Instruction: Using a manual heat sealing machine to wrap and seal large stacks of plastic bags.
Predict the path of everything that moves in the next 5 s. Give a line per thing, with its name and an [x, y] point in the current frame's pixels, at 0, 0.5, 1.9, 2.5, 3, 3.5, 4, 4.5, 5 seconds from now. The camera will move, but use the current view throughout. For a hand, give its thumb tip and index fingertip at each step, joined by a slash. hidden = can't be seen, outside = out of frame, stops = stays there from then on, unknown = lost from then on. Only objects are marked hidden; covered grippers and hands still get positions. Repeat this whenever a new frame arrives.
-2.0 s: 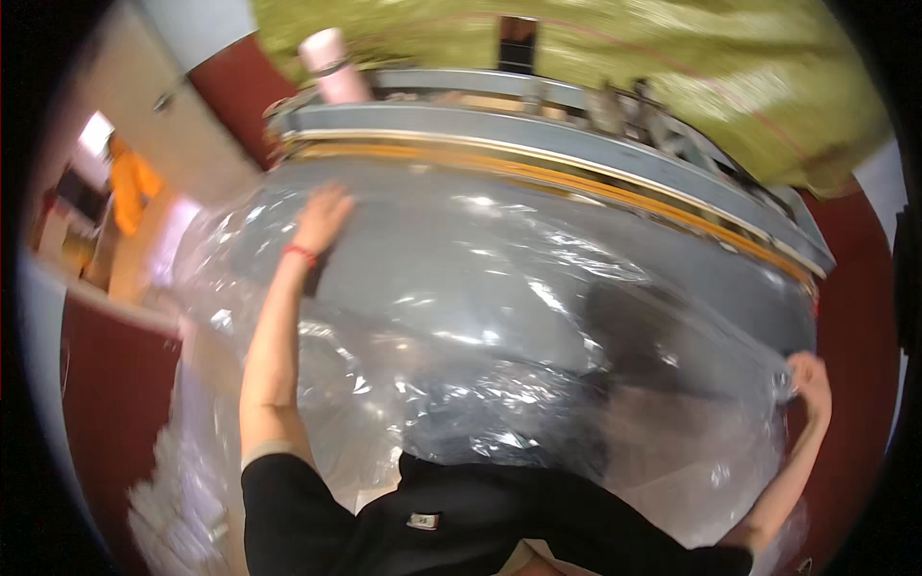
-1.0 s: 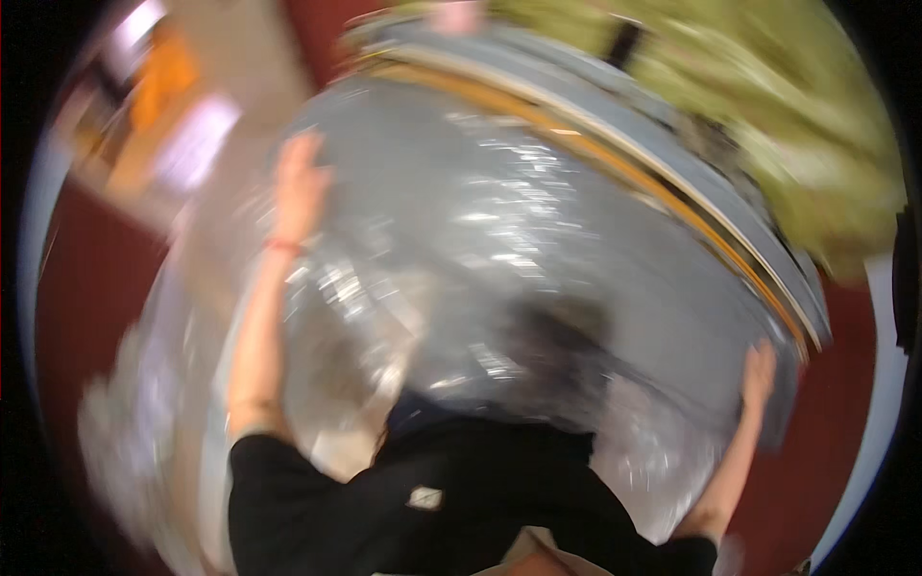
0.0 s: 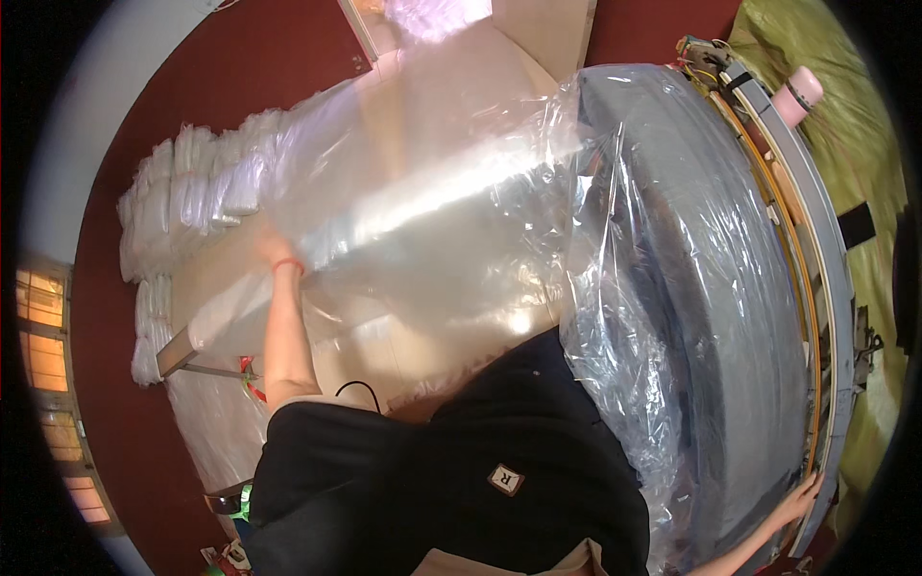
large clear plastic sheet: [627, 295] [665, 358] [717, 495] [711, 475] [716, 461] [707, 424] [715, 363] [689, 365] [693, 377]
left hand: [273, 228]/[275, 222] [810, 379]/[809, 370] [750, 247]/[745, 248] [751, 250]/[748, 251] [749, 250]/[745, 251] [702, 247]/[702, 250] [750, 164]/[768, 157] [725, 202]/[729, 188] [737, 194]/[728, 177]
right hand: [813, 477]/[824, 471] [752, 413]/[764, 354] outside outside [756, 542]/[755, 548] [753, 558]/[751, 559] outside outside outside

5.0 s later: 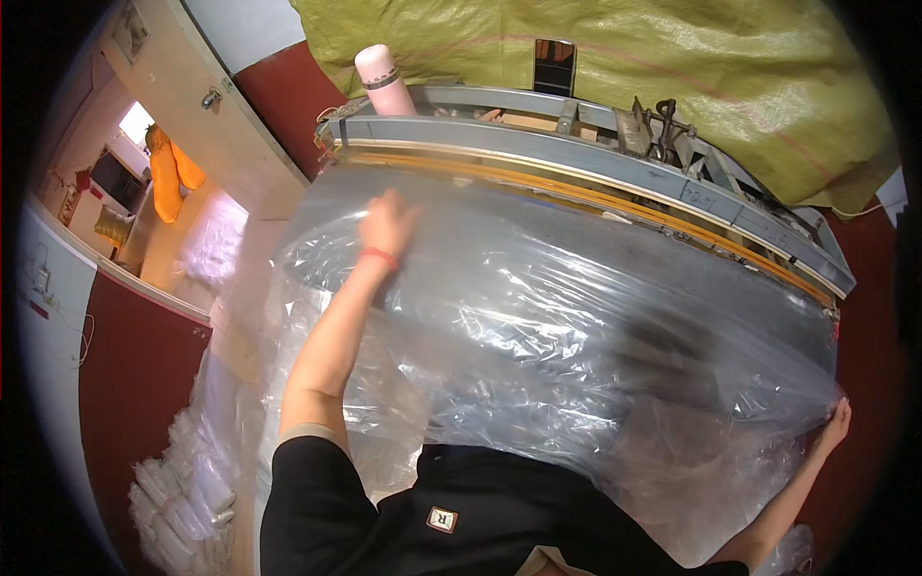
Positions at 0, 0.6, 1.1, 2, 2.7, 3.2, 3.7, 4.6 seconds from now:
large clear plastic sheet: [540, 353] [621, 339] [633, 333] [557, 335] [497, 347] [541, 357] [506, 361] [521, 382]
left hand: [417, 209]/[400, 209] [362, 149]/[365, 154] [374, 157]/[373, 164] [381, 188]/[382, 187] [365, 240]/[357, 221] [484, 280]/[493, 279] [247, 222]/[246, 219] [402, 291]/[403, 267]
right hand: [843, 401]/[840, 398] [845, 340]/[840, 344] [825, 298]/[824, 305] [850, 356]/[854, 354] [528, 243]/[532, 243] [654, 249]/[655, 249] [832, 377]/[833, 378] [840, 401]/[839, 402]

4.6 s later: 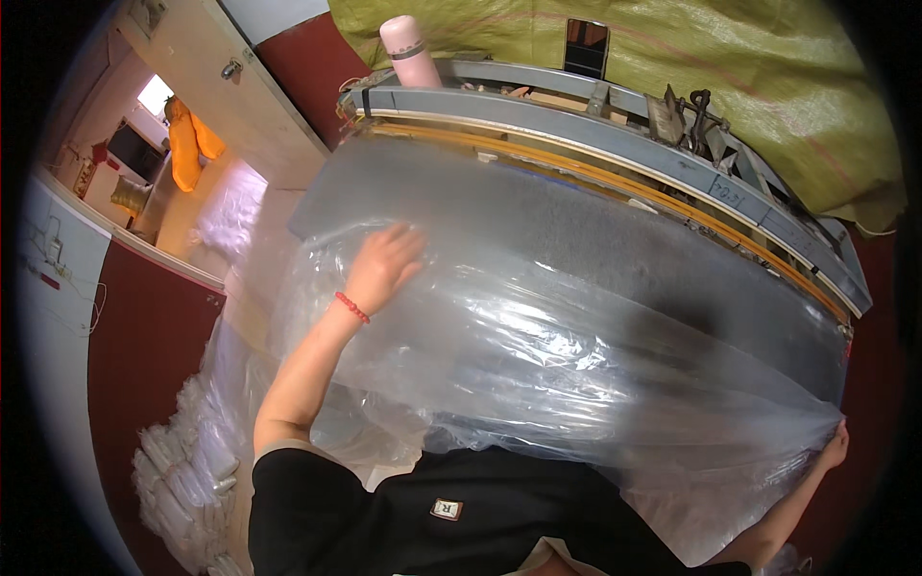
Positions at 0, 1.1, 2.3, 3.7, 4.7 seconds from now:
large clear plastic sheet: [533, 367] [620, 335] [556, 314] [568, 418] [629, 396]
left hand: [418, 266]/[420, 241] [377, 146]/[376, 155] [359, 162]/[356, 160] [357, 391]/[368, 382] [342, 149]/[335, 142]
right hand: [843, 422]/[841, 422] [841, 326]/[839, 329] [749, 217]/[763, 203] [843, 450]/[840, 460] [836, 391]/[835, 398]

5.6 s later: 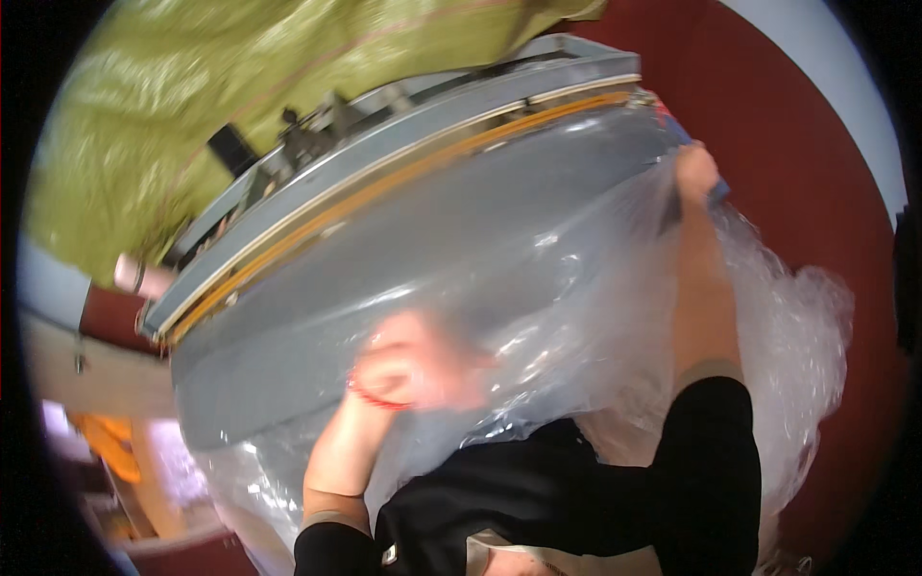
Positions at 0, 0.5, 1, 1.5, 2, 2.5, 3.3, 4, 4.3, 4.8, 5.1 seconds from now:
large clear plastic sheet: [504, 360] [418, 387] [394, 396] [393, 395] [393, 386] [399, 384] [426, 300] [397, 340] [396, 381] [318, 445] [315, 455]
left hand: [408, 360]/[427, 334] [250, 441]/[245, 414] [217, 427]/[212, 422] [235, 393]/[223, 382] [227, 363]/[222, 363] [229, 353]/[223, 355] [180, 331]/[183, 337] [180, 351]/[187, 362] [213, 324]/[223, 328] [240, 375]/[241, 375] [243, 371]/[229, 391]
right hand: [682, 147]/[692, 150] [688, 144]/[698, 146] [690, 143]/[699, 147] [691, 142]/[700, 143] [701, 140]/[708, 143] [735, 155]/[735, 156] [630, 97]/[634, 102] [656, 113]/[655, 109] [753, 184]/[768, 188] [254, 364]/[244, 347] [252, 370]/[258, 375]

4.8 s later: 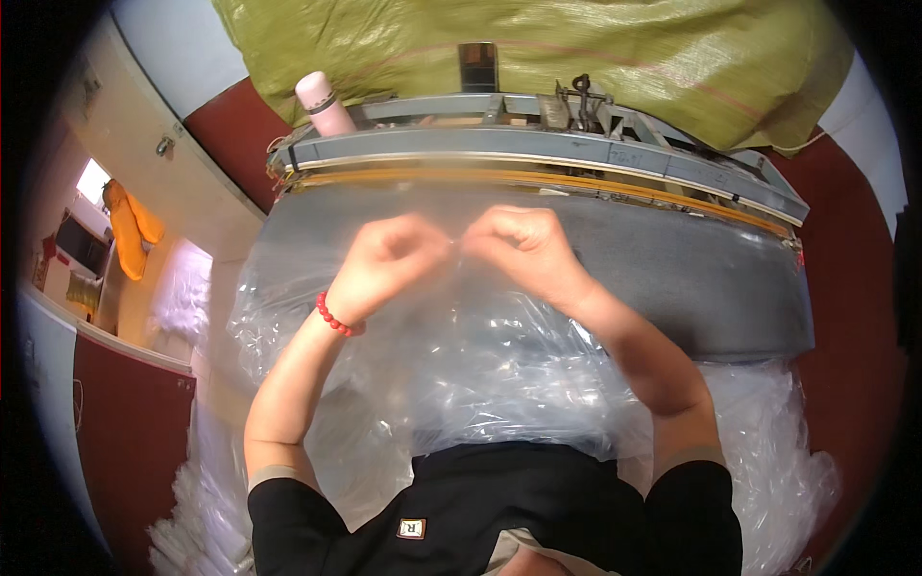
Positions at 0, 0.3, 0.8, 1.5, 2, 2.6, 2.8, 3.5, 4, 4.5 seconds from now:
large clear plastic sheet: [483, 360] [462, 368] [479, 383] [492, 395] [466, 400] [442, 374] [467, 384] [464, 364] [510, 343] [606, 370]
left hand: [447, 252]/[442, 252] [438, 251]/[414, 259] [348, 366]/[352, 360] [333, 395]/[338, 395] [265, 434]/[270, 418] [161, 321]/[160, 307] [219, 371]/[212, 365] [256, 276]/[250, 263] [303, 224]/[294, 213] [620, 260]/[624, 265]
right hand: [472, 251]/[469, 230] [456, 255]/[454, 264] [658, 240]/[651, 242] [789, 271]/[782, 267] [787, 260]/[783, 256] [800, 271]/[796, 268] [808, 288]/[805, 286] [809, 310]/[810, 311] [823, 296]/[826, 291] [792, 279]/[786, 288]

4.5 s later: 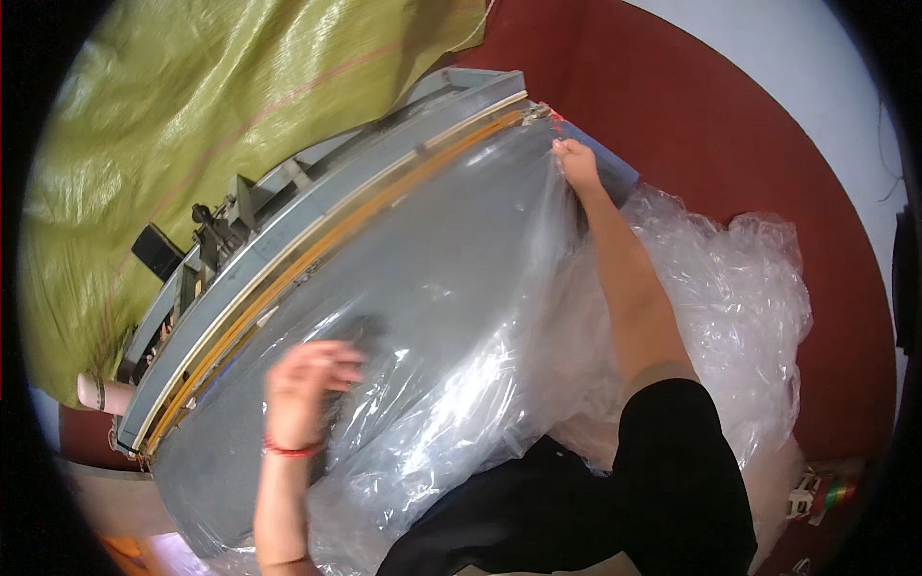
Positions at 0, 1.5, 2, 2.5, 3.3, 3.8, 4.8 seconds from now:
large clear plastic sheet: [461, 382] [490, 363] [372, 488] [359, 439] [360, 449] [369, 415] [354, 398]
left hand: [329, 357]/[342, 348] [557, 281]/[549, 255] outside [252, 506]/[221, 482] [212, 454]/[206, 457] [167, 456]/[175, 457] [160, 443]/[161, 441]
right hand: [554, 144]/[555, 156] [541, 145]/[545, 153] [555, 140]/[552, 143] [575, 138]/[578, 143] [633, 132]/[624, 132] [566, 114]/[563, 113] [502, 114]/[508, 113]

